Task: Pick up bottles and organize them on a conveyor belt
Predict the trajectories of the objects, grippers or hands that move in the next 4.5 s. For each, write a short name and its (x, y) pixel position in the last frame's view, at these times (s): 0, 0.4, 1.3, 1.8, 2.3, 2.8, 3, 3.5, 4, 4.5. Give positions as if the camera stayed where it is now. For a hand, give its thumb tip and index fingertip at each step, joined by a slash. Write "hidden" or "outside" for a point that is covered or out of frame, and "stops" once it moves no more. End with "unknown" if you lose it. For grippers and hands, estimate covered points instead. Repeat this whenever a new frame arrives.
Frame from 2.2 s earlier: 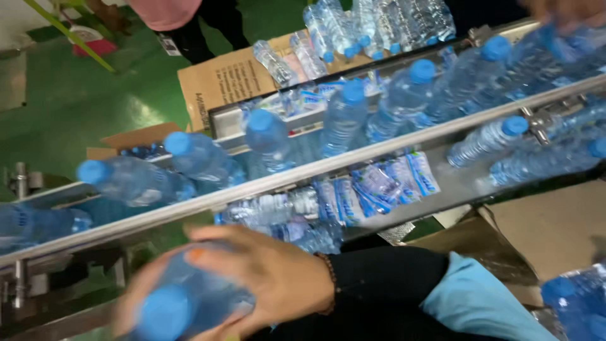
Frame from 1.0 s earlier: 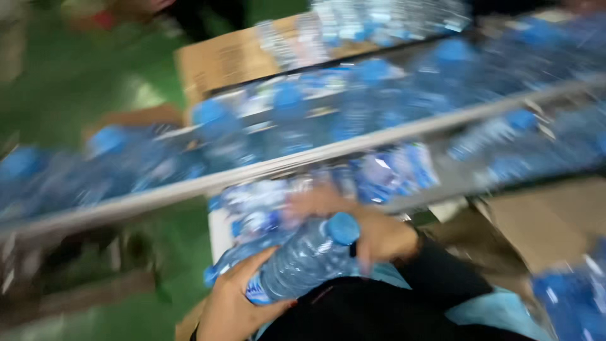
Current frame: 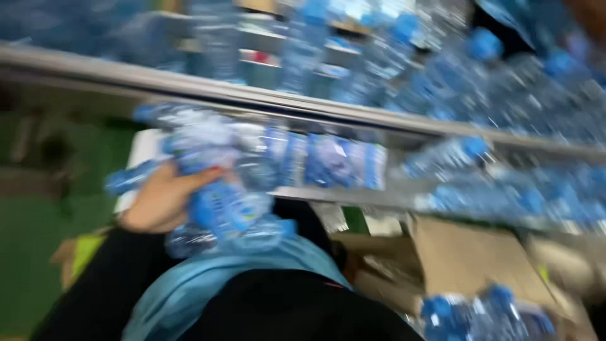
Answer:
bunch of blue sleeve labels: (216, 189) (339, 178) (324, 196) (176, 205) (51, 203) (127, 179) (127, 198) (105, 202) (156, 194) (141, 180)
blue sleeve label: hidden hidden hidden (284, 63) (117, 91) hidden hidden hidden hidden hidden
blue sleeve label: hidden hidden hidden hidden hidden hidden (183, 111) (55, 94) hidden hidden
left hand: (217, 188)/(229, 174) (348, 178)/(338, 174) (320, 184)/(317, 176) (175, 197)/(186, 171) (69, 186)/(59, 175) (148, 172)/(132, 160) (126, 186)/(127, 155) (94, 187)/(97, 188) (164, 181)/(167, 158) (150, 167)/(143, 162)
right hand: (567, 276)/(560, 204) (366, 212)/(374, 179) (348, 152)/(388, 105) (288, 71)/(284, 79) (83, 185)/(109, 154) (165, 181)/(166, 171) (225, 102)/(222, 115) (73, 123)/(128, 58) (284, 120)/(278, 124) (173, 138)/(209, 79)

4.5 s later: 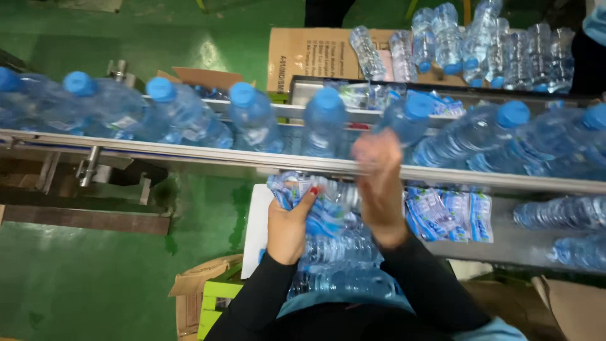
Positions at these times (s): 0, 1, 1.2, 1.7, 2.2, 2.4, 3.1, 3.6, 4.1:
water bottle with blue cap: (336, 252) (336, 252) (336, 252) (336, 252) (315, 245) (495, 250) (570, 252) stops
bunch of blue sleeve labels: (308, 202) (346, 207) (362, 211) (316, 253) (243, 273) (250, 260) (360, 247) (353, 235) (337, 266)
blue sleeve label: hidden hidden hidden hidden hidden hidden hidden (397, 213) (340, 121)
left hand: (317, 193)/(311, 188) (358, 195)/(352, 193) (364, 204)/(362, 202) (314, 235)/(318, 234) (249, 254)/(250, 246) (256, 250)/(259, 245) (370, 243)/(360, 235) (358, 220)/(360, 203) (352, 286)/(364, 278)
right hand: (358, 182)/(387, 137) (379, 208)/(395, 176) (421, 225)/(419, 205) (390, 251)/(396, 230) (338, 271)/(339, 232) (468, 259)/(498, 245) (553, 278)/(565, 278) (419, 215)/(412, 216) (322, 139)/(364, 97)

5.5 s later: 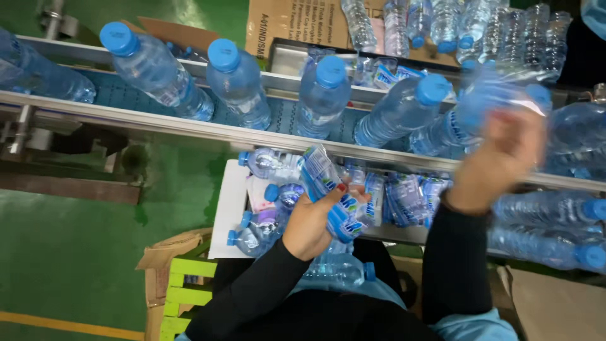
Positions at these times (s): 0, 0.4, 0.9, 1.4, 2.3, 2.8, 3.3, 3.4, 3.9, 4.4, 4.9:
bunch of blue sleeve labels: (333, 192) (297, 189) (332, 191) (324, 192) (328, 188) (319, 184) (347, 188) (340, 186) (350, 187) (354, 192) (351, 187)
blue sleeve label: (492, 95) (341, 118) hidden hidden hidden hidden hidden hidden hidden hidden hidden
blue sleeve label: hidden hidden (438, 184) (401, 117) hidden hidden hidden hidden hidden hidden hidden
blue sleeve label: hidden hidden hidden hidden (392, 92) (324, 116) hidden hidden hidden hidden hidden
blue sleeve label: hidden hidden hidden hidden hidden hidden (456, 97) (424, 114) hidden hidden hidden
blue sleeve label: hidden hidden hidden hidden hidden hidden hidden hidden (391, 175) (469, 132) (323, 113)
left hand: (342, 194)/(349, 181) (305, 197)/(300, 185) (338, 187)/(352, 181) (331, 184)/(339, 180) (340, 183)/(344, 175) (345, 184)/(337, 172) (357, 186)/(365, 177) (351, 182)/(357, 173) (375, 193)/(367, 176) (365, 196)/(373, 184) (380, 209)/(364, 181)
right hand: (478, 115)/(478, 132) (337, 134)/(418, 99) (470, 191)/(464, 189) (402, 123)/(448, 119) (393, 109)/(416, 119) (346, 198)/(348, 180) (476, 113)/(478, 121) (420, 117)/(460, 112) (411, 211)/(419, 195) (473, 124)/(502, 135) (385, 217)/(399, 212)

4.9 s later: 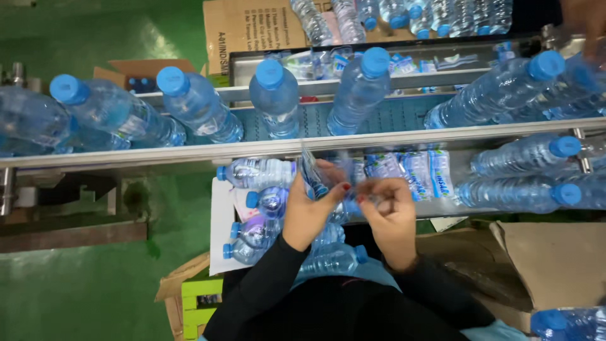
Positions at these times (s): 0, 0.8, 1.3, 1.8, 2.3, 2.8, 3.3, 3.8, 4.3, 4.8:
bunch of blue sleeve labels: (319, 178) (244, 196) (200, 209) (194, 199) (225, 196) (220, 194) (252, 190) (253, 190) (256, 193) (243, 193)
blue sleeve label: hidden hidden (206, 96) (173, 120) hidden hidden hidden hidden hidden hidden
blue sleeve label: hidden hidden hidden hidden (244, 84) (198, 127) hidden hidden hidden hidden
blue sleeve label: hidden hidden hidden hidden hidden hidden (305, 62) (252, 117) hidden hidden
blue sleeve label: hidden hidden hidden hidden hidden hidden hidden hidden (279, 56) (218, 123)
left hand: (350, 193)/(331, 170) (270, 197)/(257, 180) (205, 208)/(212, 197) (224, 191)/(218, 184) (229, 194)/(237, 180) (244, 188)/(239, 180) (261, 184)/(271, 174) (268, 182)/(263, 173) (253, 187)/(266, 173) (249, 184)/(249, 176)
right hand: (359, 200)/(372, 192) (283, 219)/(282, 211) (210, 115)/(221, 106) (226, 207)/(229, 190) (254, 110)/(264, 110) (249, 195)/(248, 182) (317, 97)/(330, 100) (271, 184)/(275, 175) (292, 99)/(293, 105) (247, 193)/(259, 170)

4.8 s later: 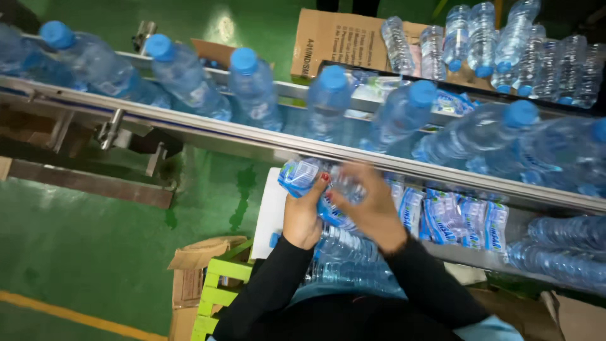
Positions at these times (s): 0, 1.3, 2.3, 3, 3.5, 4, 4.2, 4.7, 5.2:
bunch of blue sleeve labels: (315, 191) (320, 193) (342, 190) (418, 195) (452, 209) (493, 240) (478, 238) (431, 216) (392, 195)
blue sleeve label: hidden hidden hidden hidden hidden outside (574, 265) stops
blue sleeve label: hidden hidden hidden hidden hidden hidden hidden (468, 221) (444, 138)
left hand: (325, 184)/(324, 176) (333, 186)/(329, 179) (348, 184)/(347, 173) (430, 194)/(435, 185) (481, 217)/(474, 207) (502, 241)/(509, 244) (488, 243)/(490, 240) (454, 213)/(453, 203) (405, 186)/(405, 181)
right hand: (332, 192)/(346, 174) (327, 134)/(373, 91) (369, 149)/(428, 112) (571, 143)/(591, 162) (478, 227)/(476, 220) outside (561, 269)/outside (487, 230)/(483, 231) (428, 148)/(500, 125)

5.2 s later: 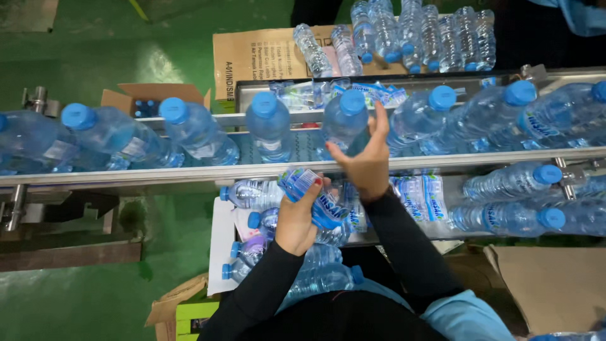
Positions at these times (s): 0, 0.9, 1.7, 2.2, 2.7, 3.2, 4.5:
water bottle with blue cap: (505, 219) (505, 219) (505, 219) (505, 219) (509, 221) (580, 158) (359, 126)
water bottle with blue cap: (511, 182) (511, 182) (511, 182) (511, 182) (511, 182) (511, 182) (451, 119)
bunch of blue sleeve labels: (312, 199) (329, 202) (316, 205) (329, 207) (338, 208) (334, 210) (333, 211)
blue sleeve label: (490, 218) (490, 218) (490, 218) (490, 218) (500, 221) (556, 154) (353, 140)
left hand: (321, 187)/(322, 182) (342, 190)/(336, 190) (332, 191)/(323, 190) (336, 196)/(336, 194) (344, 195)/(343, 196) (336, 205)/(344, 194) (345, 206)/(346, 205)
right hand: (330, 147)/(381, 112) (419, 185)/(410, 184) (344, 204)/(344, 202) (398, 125)/(439, 104) (532, 214)/(561, 221) outside (492, 91)/(513, 99)

